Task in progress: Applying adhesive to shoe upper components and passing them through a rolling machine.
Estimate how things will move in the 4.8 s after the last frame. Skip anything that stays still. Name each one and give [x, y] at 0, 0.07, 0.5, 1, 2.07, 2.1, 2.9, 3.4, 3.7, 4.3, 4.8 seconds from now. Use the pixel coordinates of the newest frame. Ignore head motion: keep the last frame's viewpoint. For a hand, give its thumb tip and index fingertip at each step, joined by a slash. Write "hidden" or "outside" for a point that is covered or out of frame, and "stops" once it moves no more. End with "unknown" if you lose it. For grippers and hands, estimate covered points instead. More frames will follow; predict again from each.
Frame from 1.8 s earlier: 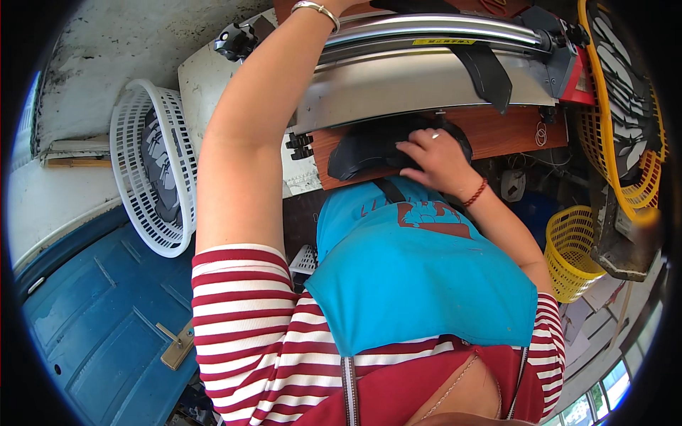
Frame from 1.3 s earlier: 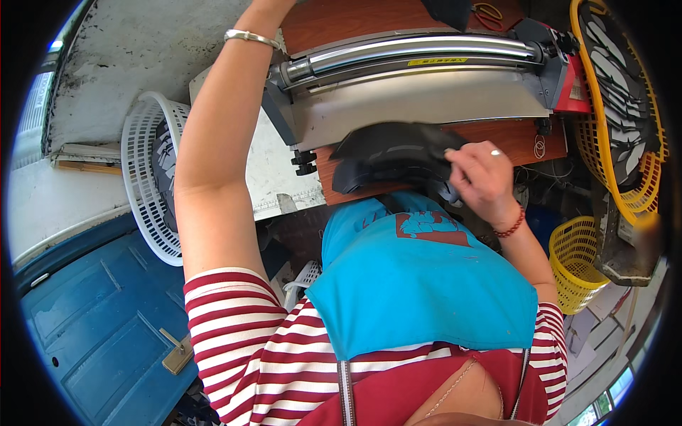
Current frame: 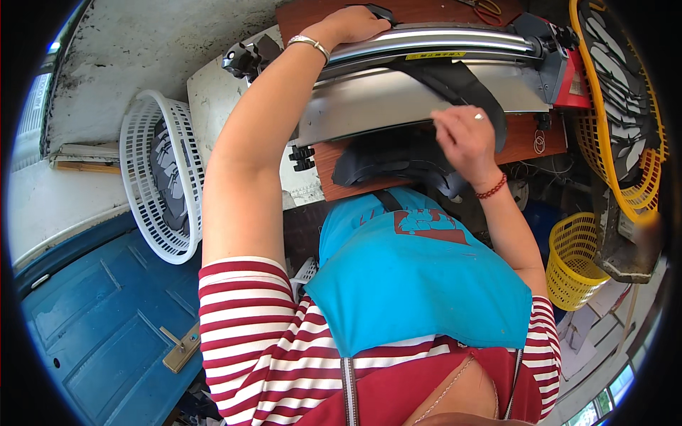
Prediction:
curved black shoe upper piece: [450, 81] [451, 76] outside outside hidden hidden hidden hidden hidden hidden hidden
curved black shoe upper piece: [400, 155] [400, 155] [400, 155] [404, 155] [434, 25] [427, 22] [387, 7] hidden hidden hidden hidden
curved black shoe upper piece: hidden hidden hidden hidden [388, 154] [388, 154] [386, 157] [448, 72] [436, 18] outside hidden
curved black shoe upper piece: hidden hidden hidden hidden hidden hidden hidden [400, 153] [400, 153] [458, 96] [439, 22]
left hand: [373, 25]/[371, 33] [377, 24]/[376, 27] outside outside [389, 15]/[377, 11] [388, 12]/[375, 2] outside [387, 27]/[383, 31] [397, 5]/[384, 2] [380, 6]/[385, 7] [391, 11]/[380, 11]
right hand: [435, 125]/[433, 117] [419, 152]/[417, 142] [404, 173]/[400, 165] [405, 167]/[402, 162] [413, 148]/[407, 137] [410, 152]/[404, 141] [408, 159]/[406, 154] [458, 99]/[463, 100] [430, 151]/[432, 141] [493, 126]/[496, 117] [411, 186]/[406, 166]

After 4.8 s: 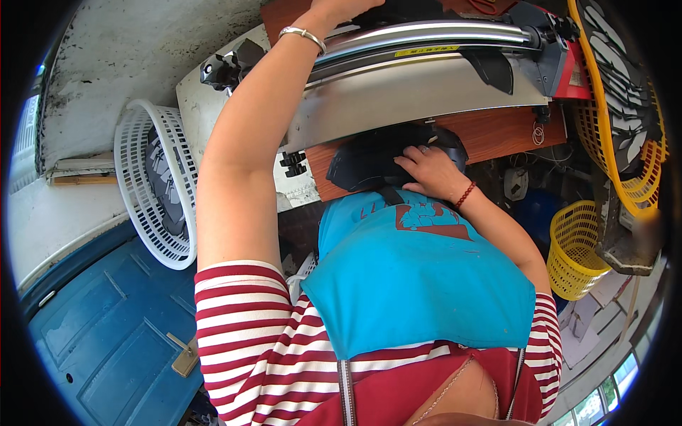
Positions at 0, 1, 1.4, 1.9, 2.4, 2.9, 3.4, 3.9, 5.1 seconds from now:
curved black shoe upper piece: [426, 13] [367, 11] hidden hidden hidden hidden hidden hidden hidden
curved black shoe upper piece: [390, 152] [396, 156] [435, 92] [426, 17] [362, 18] hidden hidden hidden hidden
curved black shoe upper piece: hidden hidden [393, 155] [393, 155] [393, 155] [427, 97] [428, 15] [415, 8] hidden
curved black shoe upper piece: hidden hidden hidden hidden hidden [396, 152] [396, 152] [396, 152] [371, 166]
left hand: [374, 4]/[363, 5] outside [367, 29]/[361, 34] [360, 2]/[351, 1] outside [367, 20]/[368, 20] [356, 11]/[350, 10] [358, 2]/outside [167, 153]/[167, 147]
right hand: [406, 184]/[400, 164] [408, 178]/[401, 167] [480, 128]/[476, 114] [405, 185]/[399, 165] [407, 177]/[398, 161] [475, 129]/[470, 117] [410, 168]/[406, 154] [407, 175]/[402, 158] [436, 169]/[427, 164]

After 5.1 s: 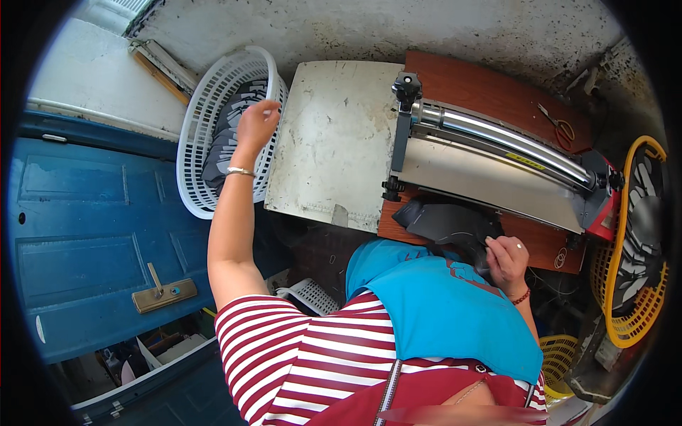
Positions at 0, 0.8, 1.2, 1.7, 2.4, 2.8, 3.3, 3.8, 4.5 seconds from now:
curved black shoe upper piece: [450, 224] [523, 129] [551, 132] hidden hidden hidden hidden hidden hidden
curved black shoe upper piece: hidden [451, 220] [451, 220] [489, 220] [529, 122] hidden hidden hidden hidden
curved black shoe upper piece: hidden hidden hidden hidden [452, 219] [515, 191] [526, 130] [511, 104] hidden
curved black shoe upper piece: hidden hidden hidden hidden hidden [469, 223] [469, 223] [469, 223] [508, 177]
left hand: [276, 111]/[277, 106] [495, 101]/[496, 92] [492, 54]/[501, 45] [496, 109]/[486, 103] [493, 74]/[500, 71] [497, 84]/[500, 78] [499, 101]/[494, 95] [494, 67]/[495, 59] [498, 124]/[476, 122]
right hand: [489, 249]/[489, 241] [454, 242]/[459, 225] [451, 246]/[452, 232] [515, 247]/[518, 237] [450, 245]/[451, 236] [528, 233]/[531, 225] [455, 233]/[456, 223] [453, 236]/[456, 224] [516, 211]/[518, 201]

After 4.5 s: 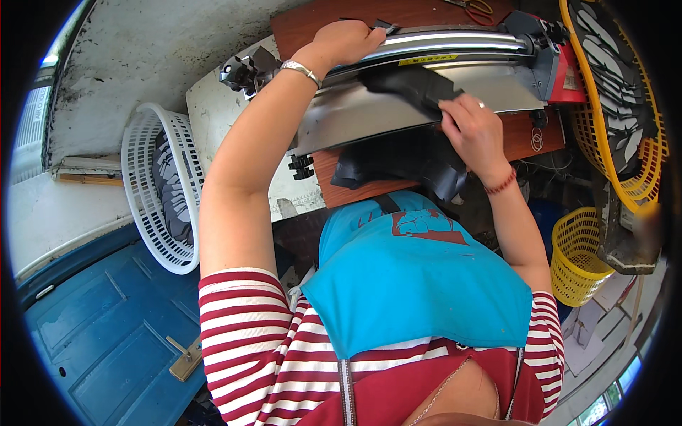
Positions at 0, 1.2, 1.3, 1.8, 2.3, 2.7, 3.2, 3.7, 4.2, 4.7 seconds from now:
curved black shoe upper piece: [416, 85] [359, 20] hidden hidden hidden hidden hidden hidden hidden hidden
curved black shoe upper piece: [400, 160] [444, 82] [442, 71] outside hidden hidden hidden hidden hidden hidden
curved black shoe upper piece: hidden [386, 158] [386, 158] [394, 159] [446, 80] [407, 7] outside hidden hidden hidden
curved black shoe upper piece: hidden hidden hidden hidden [392, 158] [392, 158] [423, 92] [422, 20] outside outside
left hand: [381, 36]/[361, 46] [360, 38]/[359, 43] [361, 31]/[354, 34] outside [365, 40]/[356, 41] outside [356, 24]/[365, 24] [367, 7]/[359, 8] outside outside
right hand: [449, 116]/[444, 105] [435, 112]/[430, 102] [417, 159]/[411, 149] [422, 176]/[415, 169] [433, 132]/[432, 123] [408, 164]/[403, 155] [466, 130]/[463, 119] [419, 163]/[414, 148] [399, 161]/[401, 154] [397, 159]/[395, 153]

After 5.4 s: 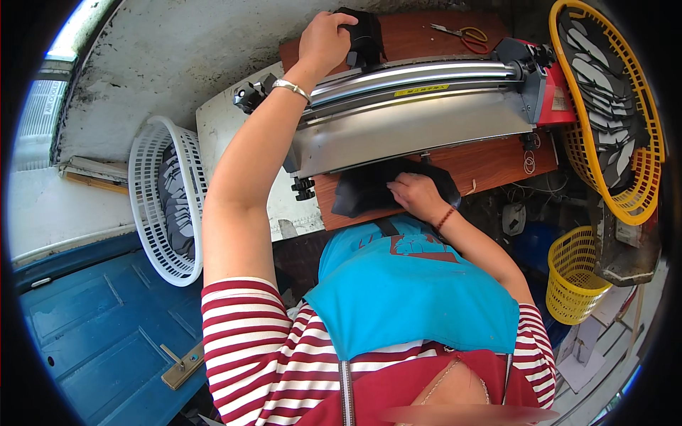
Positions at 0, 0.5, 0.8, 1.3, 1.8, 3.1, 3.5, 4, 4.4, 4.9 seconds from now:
curved black shoe upper piece: [390, 183] [420, 107] [411, 50] [288, 7] [125, 202] hidden hidden hidden hidden hidden
curved black shoe upper piece: hidden [387, 183] [387, 183] [387, 183] [387, 183] [404, 169] [448, 99] [409, 39] [345, 34] hidden
curved black shoe upper piece: hidden hidden hidden hidden hidden hidden [382, 189] [392, 189] [416, 110] [418, 51]
left hand: [338, 30]/[351, 21] [377, 66]/[371, 71] [370, 48]/[364, 45] [235, 21]/[230, 18] [134, 222]/[131, 219] [369, 76]/[362, 65] [377, 58]/[374, 57] [349, 10]/[360, 2] [372, 65]/[369, 70] [378, 33]/[368, 35]
right hand: [394, 194]/[389, 187] [434, 133]/[431, 126] [406, 188]/[405, 177] [411, 194]/[408, 174] [421, 189]/[416, 174] [450, 189]/[451, 183] [409, 188]/[410, 178] [418, 198]/[413, 187] [440, 141]/[436, 131] [398, 208]/[392, 191]

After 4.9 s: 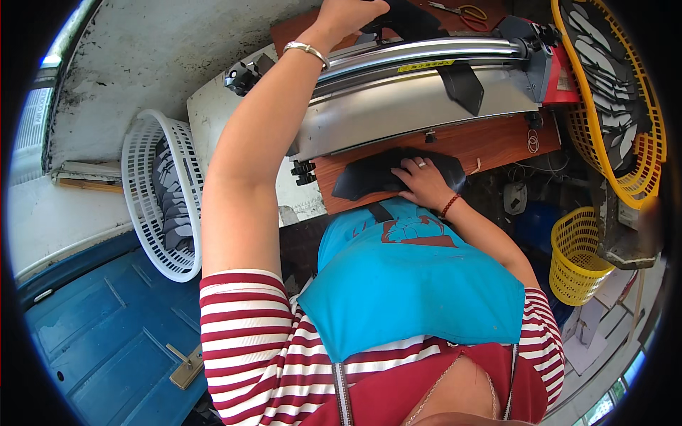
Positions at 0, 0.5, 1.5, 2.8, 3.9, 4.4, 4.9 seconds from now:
curved black shoe upper piece: [421, 26] outside hidden hidden hidden hidden hidden
curved black shoe upper piece: [392, 170] [392, 172] [434, 18] hidden hidden hidden hidden
curved black shoe upper piece: hidden hidden [396, 162] [445, 89] hidden hidden hidden
curved black shoe upper piece: hidden hidden hidden [389, 168] [448, 77] [358, 5] [76, 149]
left hand: [378, 7]/[367, 10] outside outside [369, 40]/[360, 41] [372, 34]/[365, 31] outside [61, 192]/[58, 193]
right hand: [402, 189]/[396, 171] [434, 181]/[432, 173] [414, 175]/[412, 167] [411, 161]/[409, 150] [472, 144]/[471, 136] [460, 204]/[461, 202] [465, 203]/[464, 204]

